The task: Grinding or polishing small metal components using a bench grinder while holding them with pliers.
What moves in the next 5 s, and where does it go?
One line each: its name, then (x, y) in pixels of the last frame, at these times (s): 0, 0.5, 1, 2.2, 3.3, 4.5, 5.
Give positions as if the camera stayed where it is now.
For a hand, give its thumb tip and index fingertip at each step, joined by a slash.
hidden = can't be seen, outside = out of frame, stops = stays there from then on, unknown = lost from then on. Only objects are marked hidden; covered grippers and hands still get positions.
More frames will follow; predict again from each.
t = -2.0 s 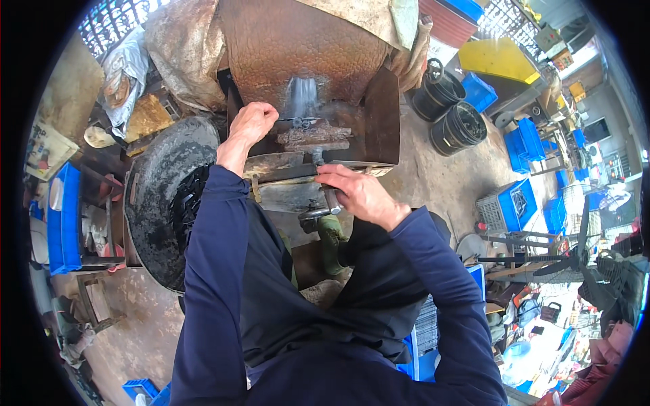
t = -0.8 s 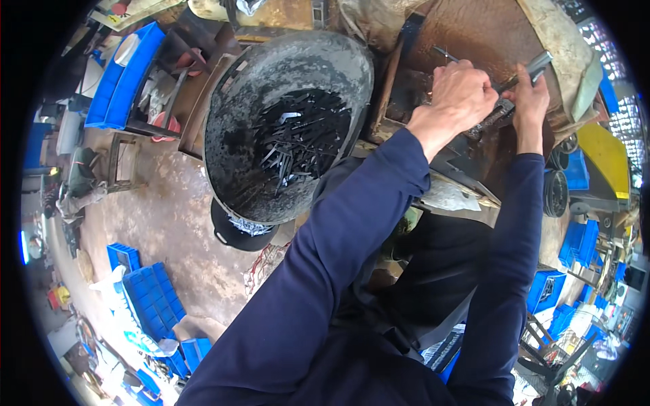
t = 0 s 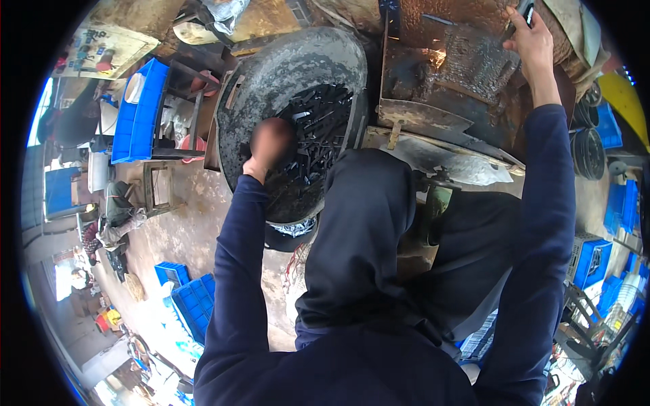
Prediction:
hinged metal grinding jig with lever handle: (498, 63) (496, 64) (499, 62) (495, 59) (497, 58) (500, 59) (482, 56)
left hand: (286, 130)/(283, 121) (275, 124)/(269, 121) (289, 131)/(277, 131) (271, 121)/(259, 121) (284, 131)/(274, 122) (287, 143)/(282, 136) (290, 142)/(285, 133)
right hand: (511, 8)/(514, 12) (511, 9)/(512, 11) (526, 13)/(520, 9) (510, 5)/(512, 7) (510, 6)/(511, 8) (514, 7)/(522, 10) (502, 3)/(512, 9)

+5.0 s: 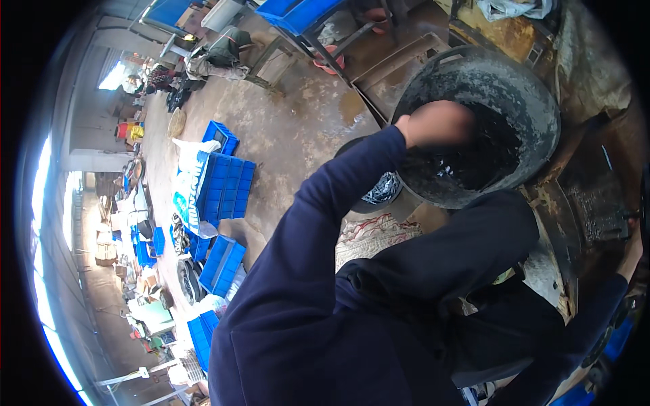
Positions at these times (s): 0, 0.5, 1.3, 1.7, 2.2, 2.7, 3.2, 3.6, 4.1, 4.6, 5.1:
hinged metal grinding jig with lever handle: (611, 218) (619, 232) (614, 239) (612, 206) (615, 227) (616, 246) (609, 242) (597, 264) (578, 272) stops
black marker pen with white label: hidden hidden hidden hidden hidden hidden hidden (602, 288) (593, 292) (622, 278) (625, 278)
dark flat metal blade blank: hidden hidden hidden hidden hidden hidden hidden hidden (594, 235) (612, 226) (631, 262)
dark flat metal blade blank: hidden hidden hidden hidden hidden (645, 219) (643, 218) (637, 206) (605, 221) (611, 212) (611, 247)
left hand: (468, 140)/(468, 129) (507, 151)/(505, 142) (642, 227)/(643, 216) unknown

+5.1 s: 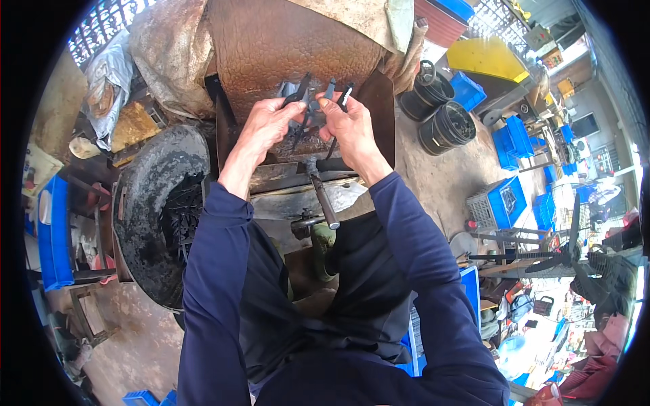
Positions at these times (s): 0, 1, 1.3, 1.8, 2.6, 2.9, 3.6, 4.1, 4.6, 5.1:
hinged metal grinding jig with lever handle: (313, 170) (313, 170) (313, 170) (312, 168) (311, 105) (309, 103) (309, 104) stops
black marker pen with white label: (342, 104) (371, 121) (364, 130) (351, 97) (332, 52) (328, 52) (326, 53) (324, 50) stops
dark flat metal blade blank: (327, 94) (355, 114) hidden hidden hidden hidden hidden hidden hidden hidden
dark flat metal blade blank: (298, 93) (290, 119) (272, 110) (276, 103) (282, 82) (285, 83) (282, 84) (268, 78) stops
left hand: (300, 104)/(303, 114) (278, 125)/(277, 121) (262, 118)/(259, 117) (267, 113)/(262, 108) (273, 94)/(275, 96) (278, 96)/(278, 98) (279, 96)/(276, 101) (265, 89)/(265, 95) (264, 88)/(267, 91) (266, 88)/(268, 90)
right hand: (324, 96)/(318, 97) (367, 95)/(355, 100) (345, 136)/(342, 136) (327, 207)/(316, 190) (309, 53)/(317, 50) (307, 53)/(314, 49) (307, 53)/(314, 52) (303, 51)/(311, 50) (303, 49)/(311, 50) (306, 48)/(314, 42)

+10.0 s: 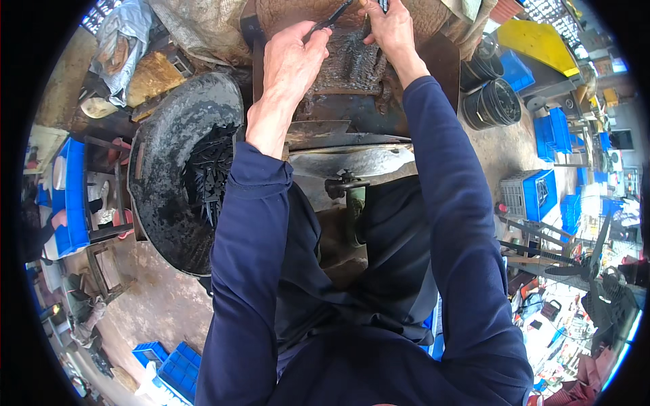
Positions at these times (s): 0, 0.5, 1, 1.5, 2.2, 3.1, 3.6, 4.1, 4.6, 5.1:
dark flat metal blade blank: (331, 19) (334, 19) (334, 21) (336, 22) (336, 23) (339, 23) (341, 23) (343, 24) stops
left hand: (325, 31)/(325, 34) (328, 32)/(326, 35) (329, 32)/(326, 35) (328, 35)/(331, 34) (329, 36)/(332, 34) (331, 36)/(333, 36) (332, 36)/(334, 36) (333, 37)/(335, 37) stops

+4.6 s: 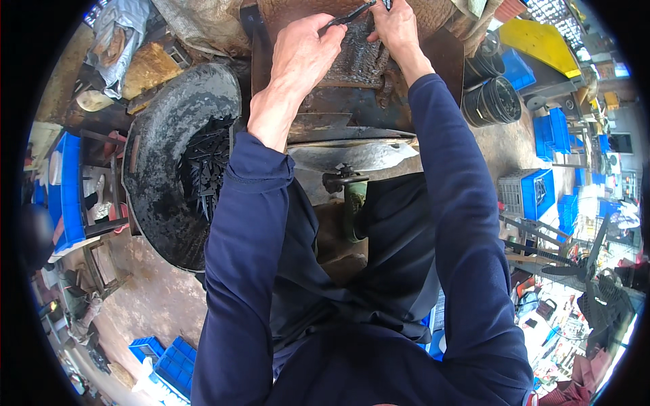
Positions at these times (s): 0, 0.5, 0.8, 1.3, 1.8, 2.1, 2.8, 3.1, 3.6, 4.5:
hinged metal grinding jig with lever handle: (365, 56) (365, 56) (365, 55) (363, 56) (365, 52) (370, 102) (371, 127) stops
black marker pen with white label: (388, 4) (387, 4) (387, 4) (387, 1) (399, 29) (398, 112) (416, 72) (419, 68) (419, 66) (440, 80)
dark flat metal blade blank: hidden hidden hidden hidden hidden hidden (361, 75) (362, 49) (414, 51) (421, 70)
dark flat metal blade blank: (350, 17) (351, 18) (352, 18) (348, 19) (329, 5) (347, 17) (344, 68) (342, 46) (374, 50) (344, 70)
left hand: (342, 28)/(337, 32) (340, 31)/(340, 29) (344, 29)/(337, 30) (341, 30)/(338, 29) (326, 20)/(327, 22) (339, 25)/(333, 25) (326, 73)/(324, 71) (338, 59)/(333, 58) (376, 54)/(379, 66) (324, 78)/(332, 72)
right hand: outside outside/(376, 0) outside outside/(374, 1) (374, 25)/(377, 26) (376, 130)/(372, 115) (391, 76)/(384, 74) (398, 57)/(391, 56) (391, 54)/(386, 51) (425, 63)/(412, 67)

